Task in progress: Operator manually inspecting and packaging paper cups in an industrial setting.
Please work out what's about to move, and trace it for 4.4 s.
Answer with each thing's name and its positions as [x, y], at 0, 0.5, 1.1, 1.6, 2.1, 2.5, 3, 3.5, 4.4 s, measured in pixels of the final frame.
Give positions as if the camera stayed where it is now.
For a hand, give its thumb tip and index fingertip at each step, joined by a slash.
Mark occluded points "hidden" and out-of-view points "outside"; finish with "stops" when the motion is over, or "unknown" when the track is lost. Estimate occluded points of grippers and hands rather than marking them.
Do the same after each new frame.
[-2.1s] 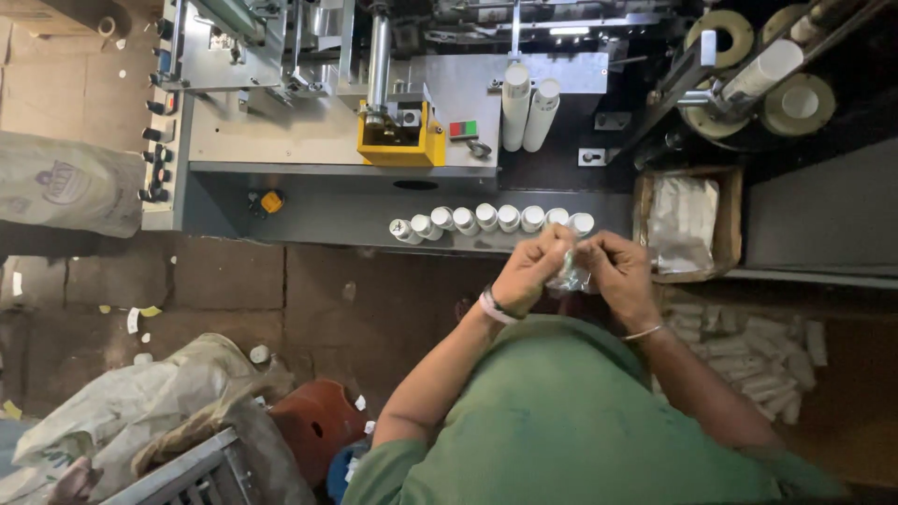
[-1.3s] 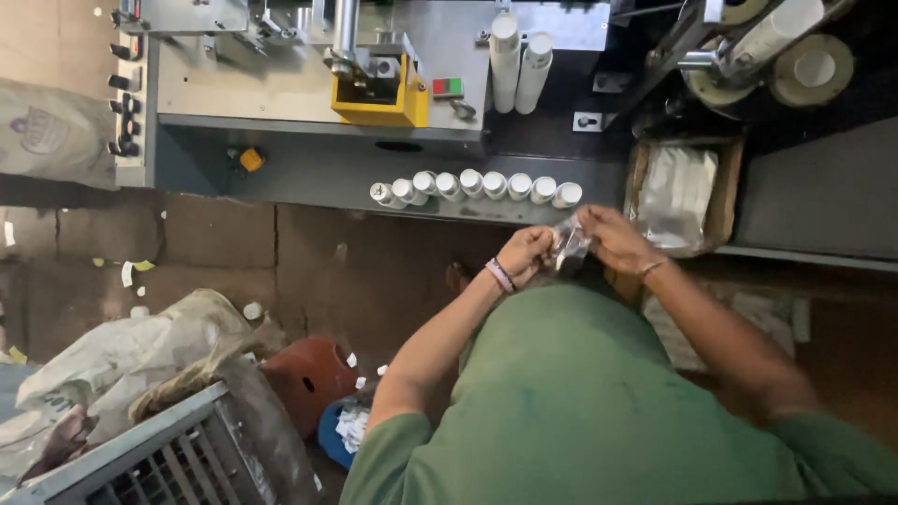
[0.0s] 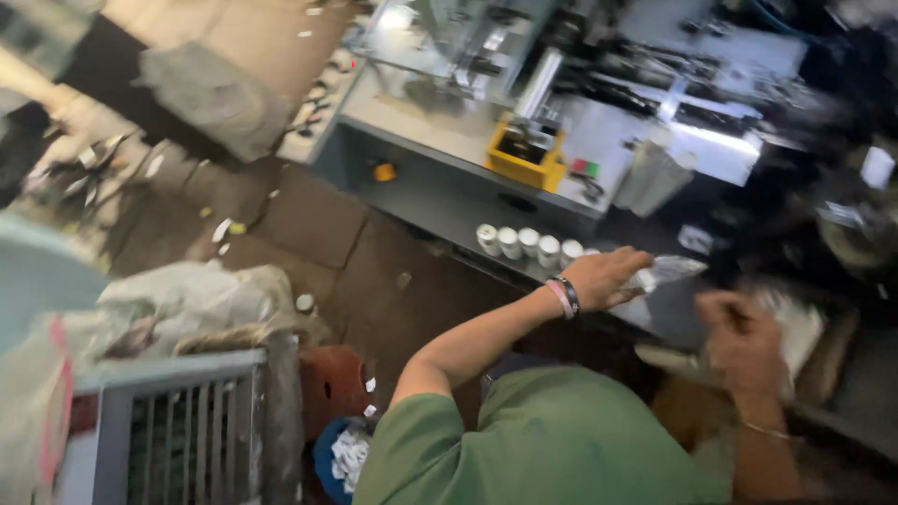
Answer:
stack of white paper cups: [637, 258] [637, 258] [637, 258] [637, 258] [637, 258] [637, 258] [637, 258] [637, 258] [631, 239]
clear plastic sleeve: hidden hidden [754, 280] [677, 280] [633, 295] [621, 288] [633, 349] [609, 274] [654, 239]
left hand: [644, 295]/[652, 260] [609, 361]/[596, 351] [594, 346]/[587, 341] [661, 300]/[661, 301] [633, 274]/[638, 258] [611, 245]/[623, 271] [626, 312]/[630, 329] [590, 259]/[592, 258] [627, 268]/[636, 236]
right hand: [703, 306]/[703, 306] [733, 307]/[736, 303] [753, 288]/[751, 284] [708, 267]/[758, 236] [651, 267]/[657, 261] [649, 276]/[645, 281] [684, 296]/[663, 309] [605, 239]/[602, 239] [691, 230]/[680, 240]

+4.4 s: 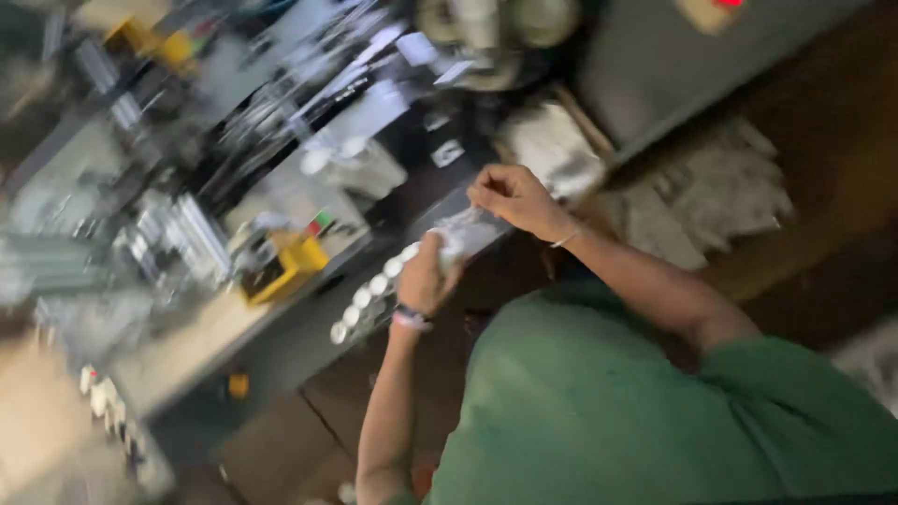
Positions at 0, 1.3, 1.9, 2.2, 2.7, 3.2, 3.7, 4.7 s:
stack of white paper cups: [411, 254] [411, 254] [411, 254] [411, 254] [411, 254] [411, 254] [441, 328] hidden
clear plastic sleeve: hidden [475, 239] [445, 271] [444, 302] [495, 295] [444, 214] [443, 320] hidden
left hand: [470, 267]/[449, 243] [477, 264]/[451, 247] [461, 282]/[434, 257] [393, 289]/[417, 283] [440, 323]/[462, 320] [443, 228]/[443, 227] [416, 271]/[413, 267] [547, 245]/[541, 249]
right hand: [470, 206]/[475, 214] [504, 224]/[500, 221] [442, 248]/[444, 242] [426, 255]/[435, 265] [422, 249]/[436, 258] [430, 208]/[429, 206] [442, 289]/[446, 294] [542, 102]/[546, 99]

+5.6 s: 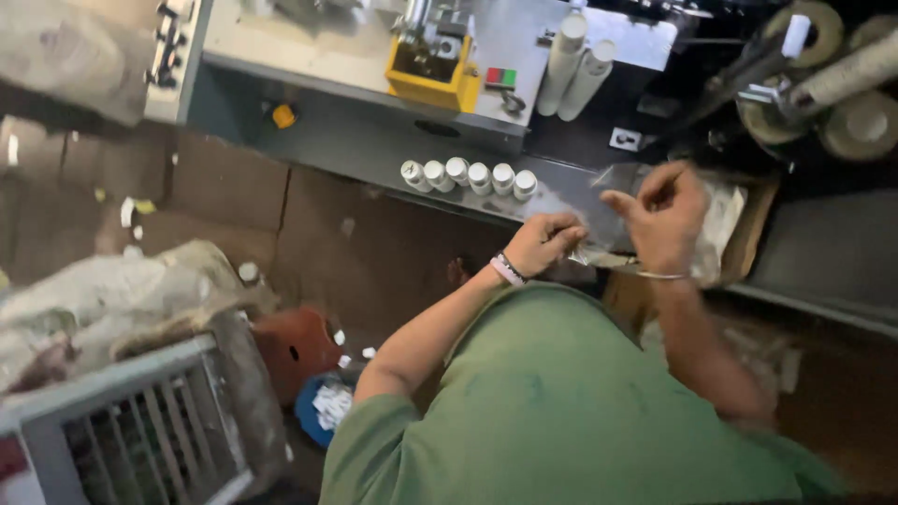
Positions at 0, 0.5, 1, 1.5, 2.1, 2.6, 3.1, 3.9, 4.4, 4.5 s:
stack of white paper cups: [525, 184] [525, 184] [525, 184] [525, 184] [511, 219] [534, 168] hidden hidden hidden hidden
clear plastic sleeve: [596, 217] [528, 236] [539, 287] [541, 185] [510, 211] [560, 162] hidden hidden hidden hidden
long stack of white paper cups: [846, 77] [846, 77] [846, 77] [846, 77] [846, 77] [846, 77] [846, 77] [580, 128] [591, 137] [568, 139]
left hand: [580, 238]/[583, 239] [518, 214]/[529, 222] [509, 256]/[503, 264] [525, 185]/[530, 177] [500, 174]/[498, 173] [544, 192]/[542, 155] [615, 235]/[627, 218] [527, 148]/[517, 124] [507, 181]/[499, 171] [507, 170]/[488, 160]
right hand: [603, 190]/[645, 191] [548, 220]/[548, 245] [593, 254]/[568, 280] [541, 153]/[541, 155] [532, 181]/[531, 178] [609, 133]/[602, 141] [802, 148]/[802, 146] [581, 118]/[592, 78] [570, 138]/[588, 109] [548, 143]/[562, 116]

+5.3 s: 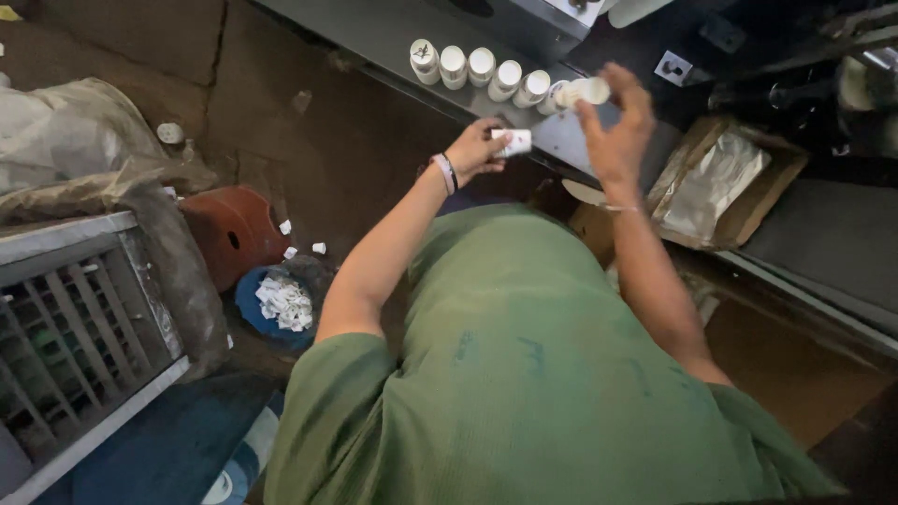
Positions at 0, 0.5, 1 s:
short stack of white paper cups: [511, 142] outside hidden
tall stack of white paper cups: [634, 10] [634, 10] outside
left hand: [510, 136]/[508, 124] [545, 91]/[582, 99] [502, 104]/[541, 120]
right hand: [580, 104]/[610, 68] outside [633, 13]/outside

